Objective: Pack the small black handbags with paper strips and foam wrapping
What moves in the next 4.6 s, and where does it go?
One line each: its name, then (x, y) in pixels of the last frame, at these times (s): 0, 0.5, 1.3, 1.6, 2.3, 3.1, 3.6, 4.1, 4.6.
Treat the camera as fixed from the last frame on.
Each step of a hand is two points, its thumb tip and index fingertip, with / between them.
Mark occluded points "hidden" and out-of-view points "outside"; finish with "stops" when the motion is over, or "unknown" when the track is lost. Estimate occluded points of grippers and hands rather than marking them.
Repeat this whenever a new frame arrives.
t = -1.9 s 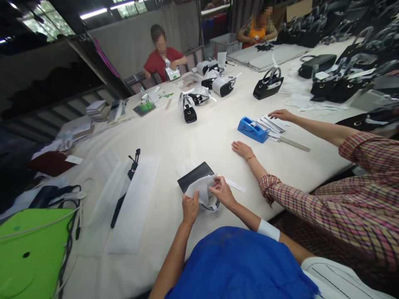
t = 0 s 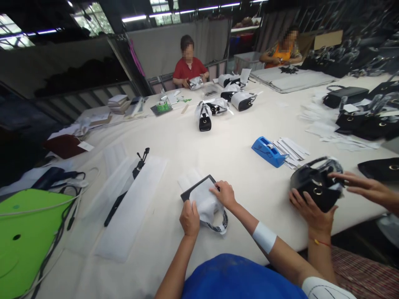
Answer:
small black handbag: (203, 199) (202, 200) (202, 205) (207, 212) (212, 219) (213, 218) (211, 216) stops
white foam wrapping sheet: (204, 200) (203, 198) (204, 207) (208, 215) (214, 222) (214, 220) (213, 224) (209, 221) (207, 239)
left hand: (179, 203)/(179, 206) (179, 205)/(178, 204) (177, 207)/(177, 200) (180, 208)/(180, 201) (187, 204)/(187, 200) (194, 196)/(195, 190) (194, 199)/(196, 191) (193, 188)/(192, 186) (192, 192)/(191, 191)
right hand: (197, 187)/(200, 188) (179, 176)/(176, 169) (186, 184)/(186, 185) (193, 191)/(190, 191) (202, 196)/(198, 194) (196, 181)/(197, 184) (199, 170)/(199, 175) stops

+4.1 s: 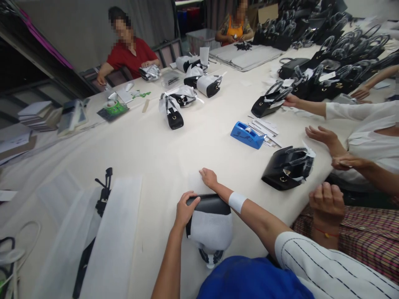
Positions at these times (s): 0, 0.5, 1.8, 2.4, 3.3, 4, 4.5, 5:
small black handbag: (209, 218) (210, 221) (215, 226) (222, 237) (215, 226) stops
white foam wrapping sheet: (211, 228) (213, 246) (216, 241) (222, 247) (216, 227) (215, 225) stops
left hand: (184, 199)/(182, 197) (184, 205)/(183, 204) (173, 205)/(174, 196) (186, 214)/(193, 210) (185, 216)/(190, 213) (185, 219)/(185, 211) (183, 211)/(183, 211) (185, 210)/(184, 210)
right hand: (186, 171)/(187, 175) (185, 170)/(186, 174) (194, 219)/(187, 215) (211, 221)/(202, 219) (197, 210)/(194, 208) (201, 204)/(198, 204) (204, 201)/(204, 203) (206, 202)/(206, 203)

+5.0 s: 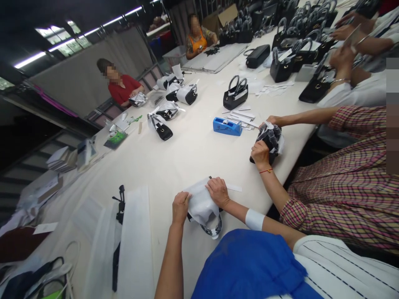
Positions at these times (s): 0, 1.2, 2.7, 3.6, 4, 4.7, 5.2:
small black handbag: (203, 202) (199, 201) (199, 200) (200, 199) (202, 197) (196, 197) (196, 194)
left hand: (176, 196)/(177, 197) (171, 197)/(171, 195) (172, 187)/(175, 186) (187, 198)/(188, 187) stops
right hand: (192, 186)/(193, 187) (194, 182)/(195, 184) (193, 182)/(192, 182) (192, 179)/(191, 181) (193, 180)/(191, 181) (220, 119)/(221, 116) (220, 124)/(223, 125)

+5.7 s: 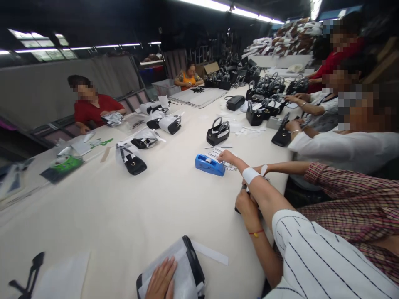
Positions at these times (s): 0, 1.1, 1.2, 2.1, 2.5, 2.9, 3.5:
small black handbag: (171, 272) (173, 273) (171, 282) (172, 291) (173, 287) (173, 286) (171, 292)
white foam wrapping sheet: (176, 271) (178, 272) (177, 281) (178, 291) (180, 288) (181, 287) (178, 289)
left hand: (154, 283)/(161, 265) (154, 285)/(160, 266) (155, 287)/(161, 265) (155, 292)/(161, 270) stops

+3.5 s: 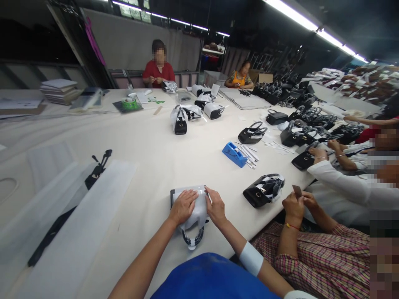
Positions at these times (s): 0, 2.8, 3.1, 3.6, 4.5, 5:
piece of clear tape: hidden (245, 167) (212, 177) (191, 193) (192, 190) (192, 194)
left hand: (179, 203)/(186, 195) (178, 203)/(187, 194) (179, 202)/(186, 194) (173, 196)/(174, 185) stops
right hand: (192, 197)/(190, 188) (235, 163)/(234, 166) (204, 173)/(201, 174) (180, 189)/(178, 190) (177, 191)/(185, 184) (177, 200)/(185, 186)

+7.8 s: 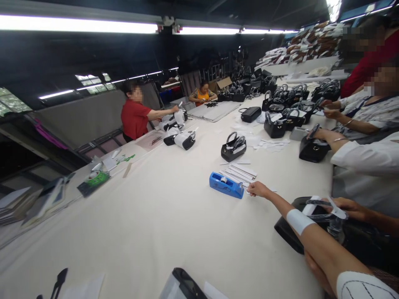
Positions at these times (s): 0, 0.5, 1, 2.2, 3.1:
piece of clear tape: (246, 189) (239, 185) outside outside outside
right hand: (233, 190)/(236, 194) (227, 186)/(227, 189) outside outside outside

